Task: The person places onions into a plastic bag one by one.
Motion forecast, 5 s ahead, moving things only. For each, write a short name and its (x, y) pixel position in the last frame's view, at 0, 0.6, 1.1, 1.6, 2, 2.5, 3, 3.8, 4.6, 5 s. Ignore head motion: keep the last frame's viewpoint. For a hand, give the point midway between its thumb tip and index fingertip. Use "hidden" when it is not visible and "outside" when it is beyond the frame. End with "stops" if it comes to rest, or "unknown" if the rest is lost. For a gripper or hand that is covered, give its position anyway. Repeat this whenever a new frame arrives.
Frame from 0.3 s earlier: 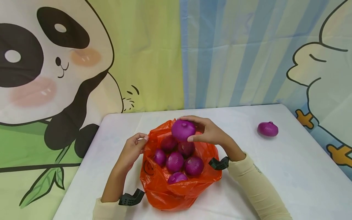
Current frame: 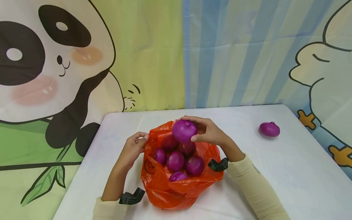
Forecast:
purple onion: (184, 131) (179, 144) (172, 158) hidden hidden hidden hidden (166, 178) stops
right hand: (184, 130) (177, 144) (168, 158) (168, 158) (173, 157) (184, 154) (200, 147) (222, 142) (259, 123) (274, 118)

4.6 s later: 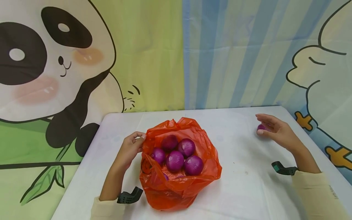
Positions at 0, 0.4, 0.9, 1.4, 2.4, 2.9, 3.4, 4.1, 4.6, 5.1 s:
purple onion: (263, 130) (263, 130) (263, 130) (266, 130) (251, 125) (242, 124) (236, 120) (217, 122) (208, 125) (197, 133)
right hand: (257, 123) (272, 119) (267, 123) (264, 127) (249, 126) (240, 124) (235, 120) (216, 123) (207, 126) (196, 133)

